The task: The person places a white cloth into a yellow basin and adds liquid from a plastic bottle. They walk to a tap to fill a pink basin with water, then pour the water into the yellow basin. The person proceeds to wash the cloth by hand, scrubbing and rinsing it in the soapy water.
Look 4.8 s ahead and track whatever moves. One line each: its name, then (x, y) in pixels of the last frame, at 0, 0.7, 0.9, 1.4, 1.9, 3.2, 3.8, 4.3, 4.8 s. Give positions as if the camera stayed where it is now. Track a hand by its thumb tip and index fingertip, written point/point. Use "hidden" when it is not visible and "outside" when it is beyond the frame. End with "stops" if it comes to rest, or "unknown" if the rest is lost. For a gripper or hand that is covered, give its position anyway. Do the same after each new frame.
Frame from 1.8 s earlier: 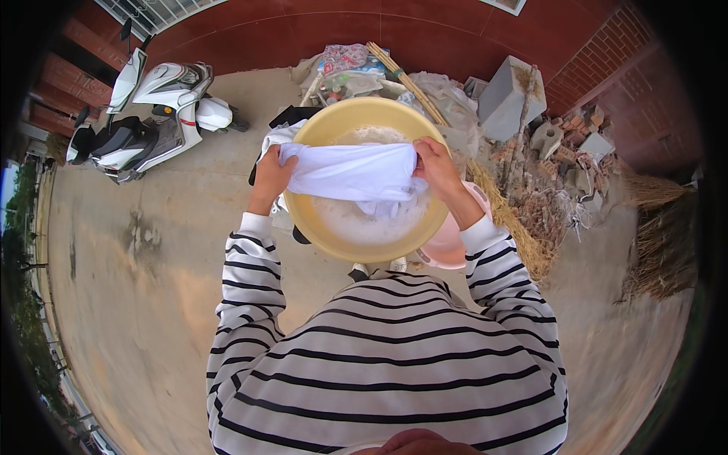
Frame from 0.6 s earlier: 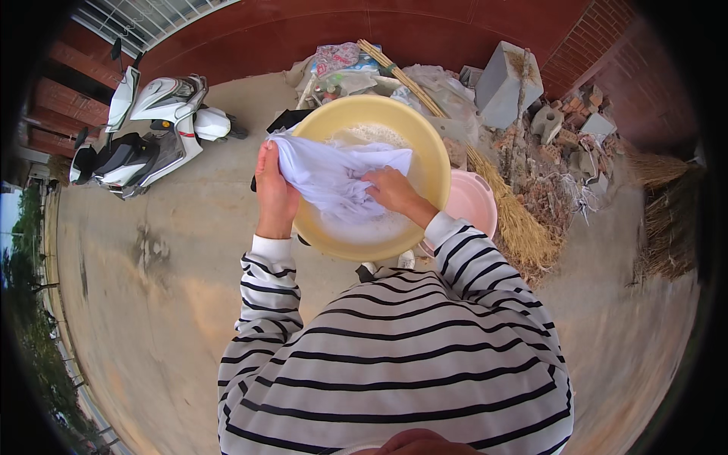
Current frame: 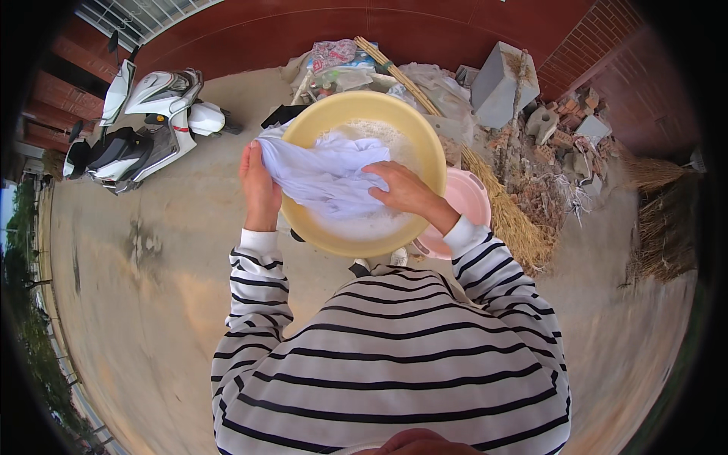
white cloth: (328, 176) (328, 179) (325, 182) (342, 189) (386, 185) (357, 159) (348, 162) (368, 160) (345, 167)
left hand: (253, 144)/(264, 143) (250, 165)/(261, 164) (254, 171)/(268, 170) (270, 194)/(278, 197) (380, 177)/(382, 169) (273, 138)/(266, 148) (312, 116)/(323, 114) (332, 140)/(328, 127) (303, 139)/(309, 131)
right hand: (377, 189)/(370, 176) (338, 184)/(339, 200) (322, 189)/(321, 204) (402, 149)/(387, 146) (410, 158)/(398, 142) (410, 113)/(425, 120) (372, 186)/(372, 181) (387, 119)/(368, 112) (369, 167)/(358, 151)

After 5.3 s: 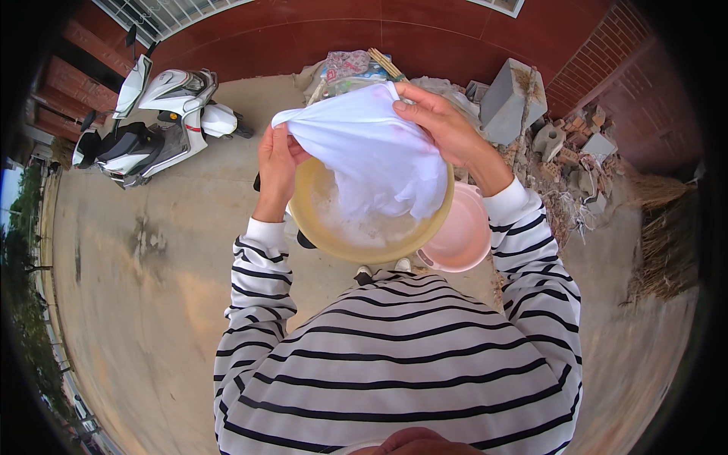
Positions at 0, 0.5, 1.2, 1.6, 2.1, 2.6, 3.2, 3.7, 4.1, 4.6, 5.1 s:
white cloth: (370, 148) (366, 173) (370, 175) (360, 180) (353, 176) (352, 178) (372, 191) (353, 188) (371, 190) (377, 200) (374, 193)
left hand: (284, 118)/(305, 119) (308, 139)/(307, 137) (345, 168)/(342, 163) (328, 155)/(329, 164) (324, 155)/(328, 163) (326, 157)/(327, 164) (369, 191)/(358, 166) (353, 158)/(346, 154) (371, 199)/(360, 177) (364, 178)/(364, 177) (362, 189)/(351, 185)
right hand: (397, 106)/(381, 103) (405, 128)/(398, 126) (399, 153)/(400, 138) (390, 167)/(390, 165) (354, 191)/(356, 186) (365, 178)/(366, 176) (379, 171)/(379, 163) (368, 170)/(367, 162) (382, 188)/(387, 181) (379, 177)/(383, 176) (388, 176)/(394, 171)

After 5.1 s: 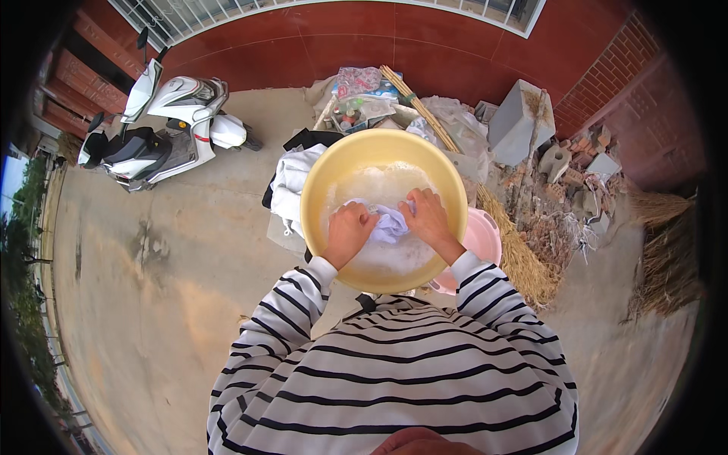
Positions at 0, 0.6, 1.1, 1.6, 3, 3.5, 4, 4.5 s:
left hand: (375, 218)/(364, 213) (369, 209)/(367, 200) (369, 209)/(357, 200) (373, 219)/(366, 205) (377, 207)/(376, 208) (365, 191)/(360, 187) (376, 213)/(374, 196) (369, 185)/(364, 185)
right hand: (401, 205)/(406, 199) (386, 201)/(388, 201) (408, 198)/(410, 199) (380, 210)/(380, 203) (391, 202)/(393, 203) (413, 224)/(412, 217) (393, 207)/(395, 205) (389, 183)/(391, 185)

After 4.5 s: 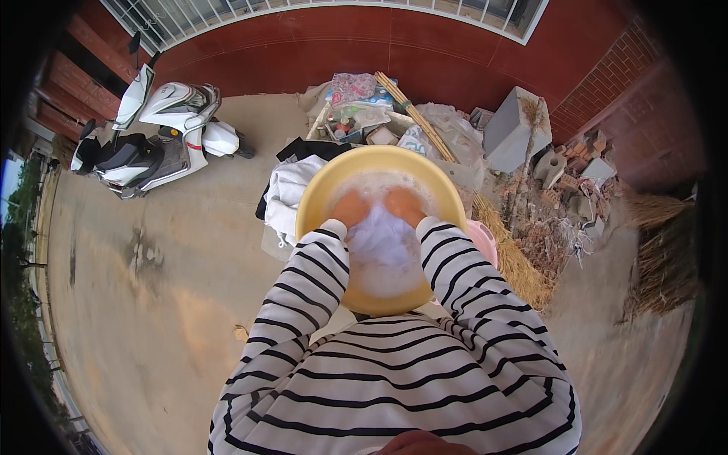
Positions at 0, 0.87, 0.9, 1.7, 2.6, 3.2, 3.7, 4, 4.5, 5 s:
white cloth: (380, 232) (372, 243) (372, 243) (372, 231) (371, 228) (375, 237) (378, 234) (373, 229) (375, 239) (368, 223)
left hand: (366, 200)/(361, 199) (360, 235)/(360, 218) (361, 236)/(360, 221) (356, 218)/(346, 211) (357, 203)/(355, 205) (373, 237)/(365, 215) (367, 211)/(363, 212) (346, 221)/(342, 209) (363, 226)/(360, 208) (357, 199)/(353, 195)
right hand: (386, 197)/(389, 198) (372, 232)/(374, 216) (371, 231)/(375, 217) (388, 215)/(392, 212) (376, 198)/(378, 202) (381, 231)/(384, 222) (378, 209)/(383, 211) (400, 214)/(401, 211) (377, 218)/(379, 212) (378, 205)/(379, 199)

